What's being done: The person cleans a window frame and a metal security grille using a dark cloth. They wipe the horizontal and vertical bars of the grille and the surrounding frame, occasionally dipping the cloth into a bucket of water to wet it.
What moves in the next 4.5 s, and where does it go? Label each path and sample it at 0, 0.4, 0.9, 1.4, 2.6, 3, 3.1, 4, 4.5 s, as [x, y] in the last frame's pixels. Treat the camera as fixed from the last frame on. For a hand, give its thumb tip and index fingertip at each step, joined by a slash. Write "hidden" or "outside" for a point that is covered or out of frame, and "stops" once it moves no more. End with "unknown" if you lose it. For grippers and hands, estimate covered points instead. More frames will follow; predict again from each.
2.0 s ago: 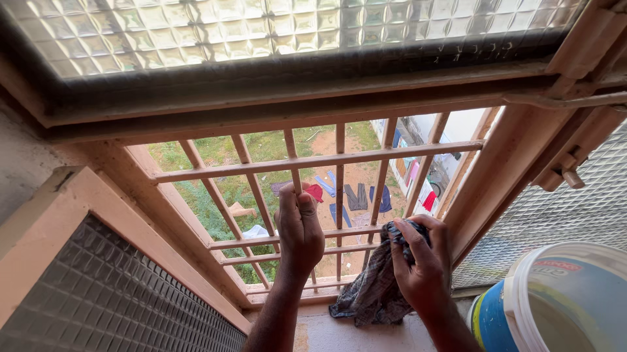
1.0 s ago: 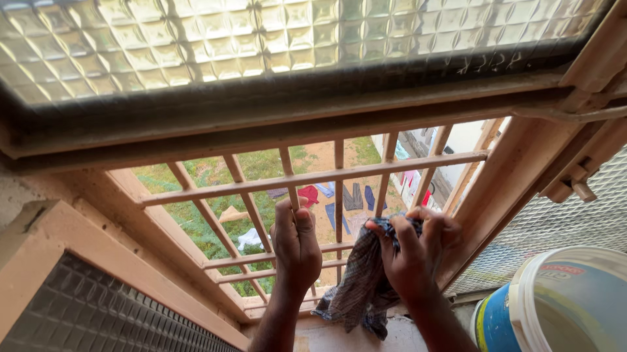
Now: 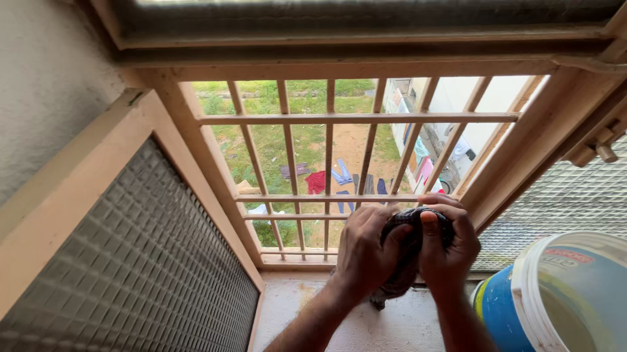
dark checkered cloth: [407, 256] [396, 250] [411, 250] [403, 253] [414, 230] [407, 232] [406, 234] [405, 234] [399, 244]
left hand: [407, 225]/[398, 211] [369, 200]/[367, 194] [386, 185]/[386, 188] [387, 181]/[387, 180] [391, 155]/[397, 153] [386, 170]/[394, 171] [385, 171]/[391, 167] [394, 171]/[394, 164] [381, 185]/[380, 186]
right hand: [424, 215]/[430, 212] [387, 253]/[392, 222] [403, 242]/[408, 219] [395, 234]/[399, 215] [402, 227]/[405, 207] [399, 235]/[401, 216] [399, 237]/[403, 216] [396, 243]/[397, 223] [392, 254]/[392, 238]

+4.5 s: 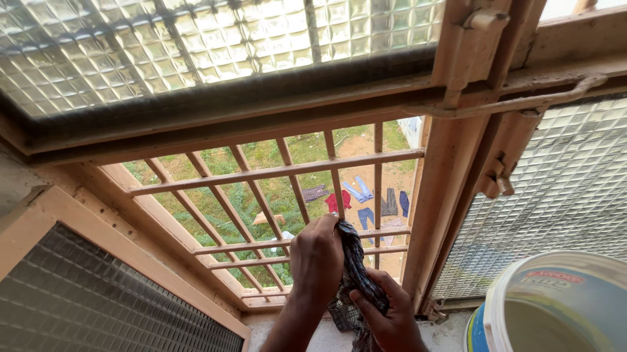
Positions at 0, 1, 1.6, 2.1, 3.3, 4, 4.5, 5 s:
dark checkered cloth: [359, 284] [405, 272] [375, 278] [383, 283] [330, 309] [319, 290] [285, 268] [294, 273]
left hand: [337, 224]/[336, 225] [376, 196]/[374, 189] [371, 220]/[339, 192] [393, 224]/[368, 195] [314, 285]/[321, 275] [248, 222]/[223, 207] [246, 213]/[223, 198] [253, 212]/[222, 198]
right hand: [354, 294]/[356, 276] [393, 279]/[405, 254] [376, 297]/[381, 279] [381, 288]/[387, 272] [327, 312]/[331, 297] [320, 230]/[316, 221] [277, 197]/[279, 183] [307, 215]/[298, 208]

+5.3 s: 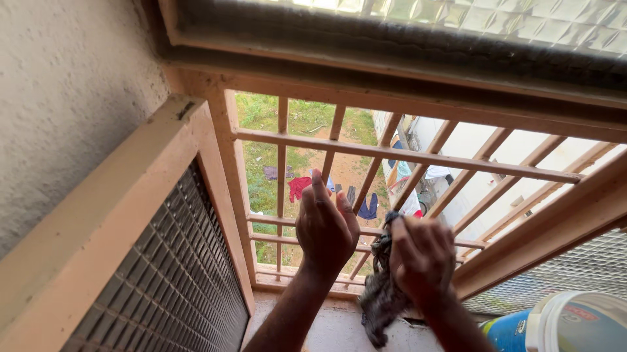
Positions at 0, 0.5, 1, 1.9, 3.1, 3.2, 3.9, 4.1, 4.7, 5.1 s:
dark checkered cloth: [382, 282] [391, 277] [389, 280] [381, 276] [383, 280] [393, 279] [385, 301] [394, 299] [390, 305] [397, 308]
left hand: [339, 194]/[313, 171] [339, 195]/[315, 172] [342, 192]/[315, 169] [340, 196]/[315, 172] [336, 193]/[312, 171] [338, 194]/[313, 171] [344, 185]/[329, 198] [347, 187]/[330, 195] [352, 191]/[332, 198] [354, 191]/[334, 196]
right hand: [390, 225]/[392, 218] [405, 209]/[403, 199] [397, 215]/[392, 217] [389, 226]/[386, 217] [389, 220]/[390, 211] [393, 207]/[394, 203] [388, 229]/[382, 223] [406, 252]/[395, 230] [401, 239]/[395, 227] [398, 239]/[392, 227]

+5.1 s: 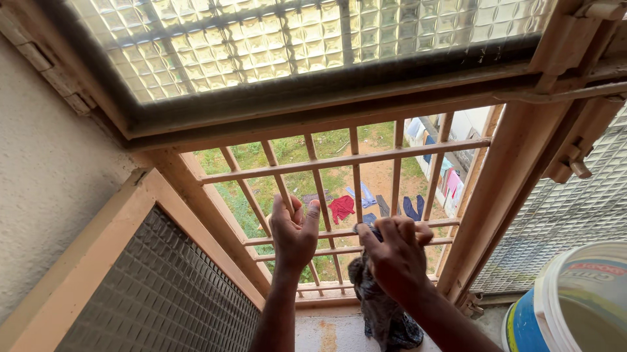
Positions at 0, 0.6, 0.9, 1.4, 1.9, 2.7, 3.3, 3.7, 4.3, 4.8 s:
dark checkered cloth: [378, 298] [379, 297] [363, 280] [365, 285] [373, 303] [393, 273] [380, 311] [336, 284] [323, 296] [325, 302]
left hand: [317, 203]/[300, 211] [315, 204]/[297, 209] [313, 203]/[297, 208] [316, 203]/[299, 208] [316, 206]/[299, 211] [314, 206]/[297, 209] [284, 209]/[299, 207] [283, 219]/[294, 198] [287, 219]/[294, 200] [288, 223]/[284, 202]
right hand: [371, 237]/[361, 227] [385, 234]/[378, 224] [351, 210]/[352, 203] [354, 217]/[360, 215] [355, 225]/[363, 226] [391, 179]/[400, 184] [361, 241]/[357, 231] [318, 197]/[315, 185] [317, 225]/[316, 224] [328, 239]/[326, 234]

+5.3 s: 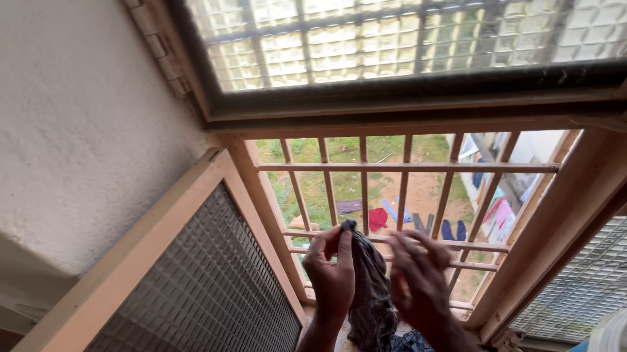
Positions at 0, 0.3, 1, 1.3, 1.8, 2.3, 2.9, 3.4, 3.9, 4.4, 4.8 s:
dark checkered cloth: [368, 291] [391, 277] [392, 281] [392, 257] [391, 265] [393, 274] [393, 272] [391, 276] [386, 273] [379, 265] [383, 275]
left hand: [347, 233]/[347, 225] [359, 209]/[353, 199] [370, 225]/[363, 227] [358, 187]/[350, 191] [360, 196]/[352, 200] [367, 220]/[361, 221] [365, 212]/[358, 214] [367, 231]/[356, 229] [363, 220]/[358, 223] [356, 216]/[352, 221] [362, 216]/[356, 228]
right hand: [394, 261]/[392, 238] [416, 240]/[423, 221] [419, 248]/[427, 230] [420, 245]/[428, 229] [420, 247]/[427, 232] [421, 247]/[429, 231] [419, 247]/[427, 231] [418, 243]/[426, 230] [418, 243]/[427, 228] [413, 245]/[423, 231] [410, 246]/[420, 231]

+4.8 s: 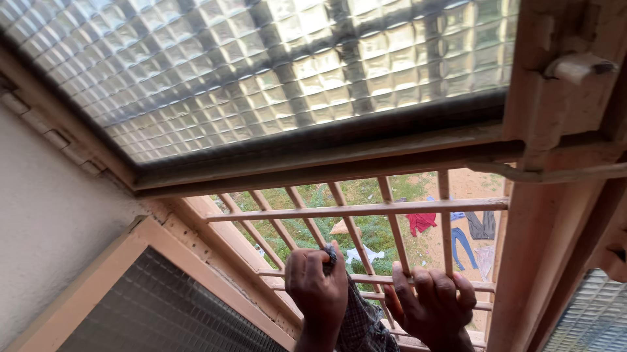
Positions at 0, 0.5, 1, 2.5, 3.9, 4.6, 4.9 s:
dark checkered cloth: [357, 315] [361, 316] [364, 313] [370, 329] [428, 342] [438, 345] [423, 324]
left hand: [336, 249]/[329, 263] [342, 261]/[331, 268] [337, 254]/[327, 261] [343, 266]/[334, 272] [298, 221]/[326, 232] stops
right hand: [386, 283]/[401, 265] [388, 283]/[401, 265] [388, 285]/[399, 267] [389, 287]/[402, 271] [370, 267]/[376, 241] [383, 270]/[383, 251] [369, 253]/[370, 229]

